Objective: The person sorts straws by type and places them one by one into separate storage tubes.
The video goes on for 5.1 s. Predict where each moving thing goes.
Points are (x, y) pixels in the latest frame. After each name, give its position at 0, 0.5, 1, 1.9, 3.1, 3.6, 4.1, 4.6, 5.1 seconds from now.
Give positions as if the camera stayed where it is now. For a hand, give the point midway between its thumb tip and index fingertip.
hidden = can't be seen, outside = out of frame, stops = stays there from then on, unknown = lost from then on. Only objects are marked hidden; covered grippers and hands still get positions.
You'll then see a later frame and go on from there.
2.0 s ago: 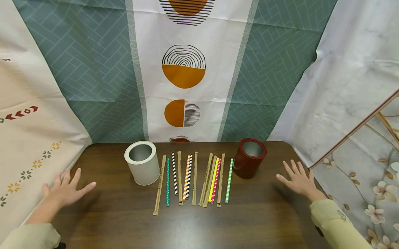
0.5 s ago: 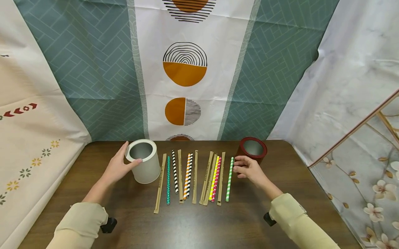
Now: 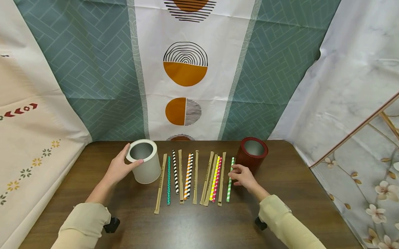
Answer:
green and white striped straw: (230, 180) (226, 178) (224, 177) (223, 178) (216, 164) (197, 145) (174, 128) (162, 137) (156, 143)
right hand: (229, 170) (224, 171) (222, 168) (221, 168) (212, 155) (199, 135) (178, 121) (164, 132) (156, 141)

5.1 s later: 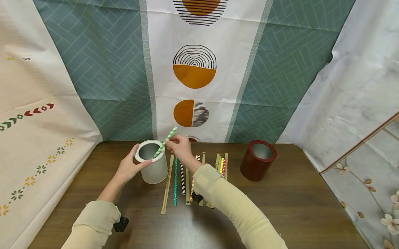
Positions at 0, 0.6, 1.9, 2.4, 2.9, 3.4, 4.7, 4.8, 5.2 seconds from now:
red straw with white dots: (224, 169) (224, 169) (224, 169) (225, 183) (224, 183) (226, 183) (220, 165) (219, 162) (212, 148)
right hand: (164, 142) (179, 148) (219, 164) (222, 168) (221, 170) (220, 171) (217, 154) (217, 151) (211, 139)

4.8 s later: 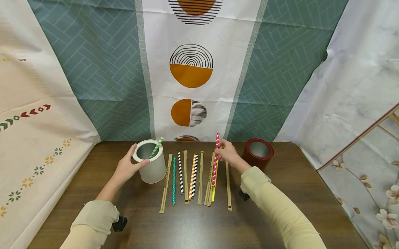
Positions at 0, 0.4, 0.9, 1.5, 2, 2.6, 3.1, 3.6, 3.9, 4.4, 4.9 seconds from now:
red straw with white dots: (216, 160) (208, 147) (198, 132) (179, 129) (167, 138) (162, 144) (161, 147) (157, 149) stops
right hand: (214, 150) (209, 137) (202, 123) (183, 122) (170, 132) (163, 141) (161, 145) (172, 148) (184, 150) (201, 154) (211, 159)

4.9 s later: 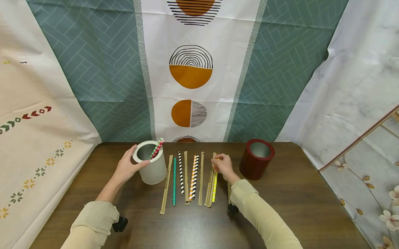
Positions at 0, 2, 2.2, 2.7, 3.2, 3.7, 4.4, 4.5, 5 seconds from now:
yellow straw: (215, 182) (219, 181) (218, 179) (214, 170) (204, 155) (193, 140) (178, 130) (176, 132) (167, 139)
right hand: (211, 160) (216, 170) (215, 167) (213, 157) (208, 144) (198, 131) (183, 121) (180, 123) (170, 131)

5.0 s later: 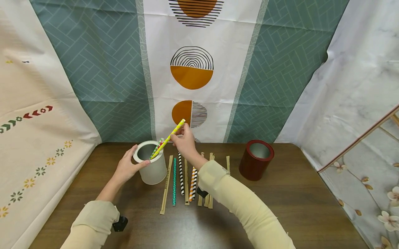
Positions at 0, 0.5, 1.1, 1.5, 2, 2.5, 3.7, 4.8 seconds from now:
yellow straw: (168, 139) (163, 145) (159, 147) stops
black and white striped straw: (195, 181) (195, 181) (195, 181) (195, 181) (195, 181) (195, 181) (194, 178) (197, 171)
right hand: (171, 131) (163, 141) (169, 148) (181, 149) (189, 156) (193, 162) (191, 168) (192, 159)

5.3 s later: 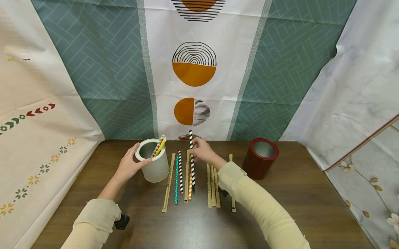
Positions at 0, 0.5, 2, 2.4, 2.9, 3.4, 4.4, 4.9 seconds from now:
black and white striped straw: (192, 157) (186, 140) (166, 140) (163, 145) (159, 149) stops
orange and white striped straw: (191, 184) (191, 184) (191, 184) (191, 184) (191, 184) (191, 184) (191, 175) (195, 176)
right hand: (189, 149) (185, 131) (166, 139) (164, 145) (169, 149) (179, 155) (189, 165) (190, 169)

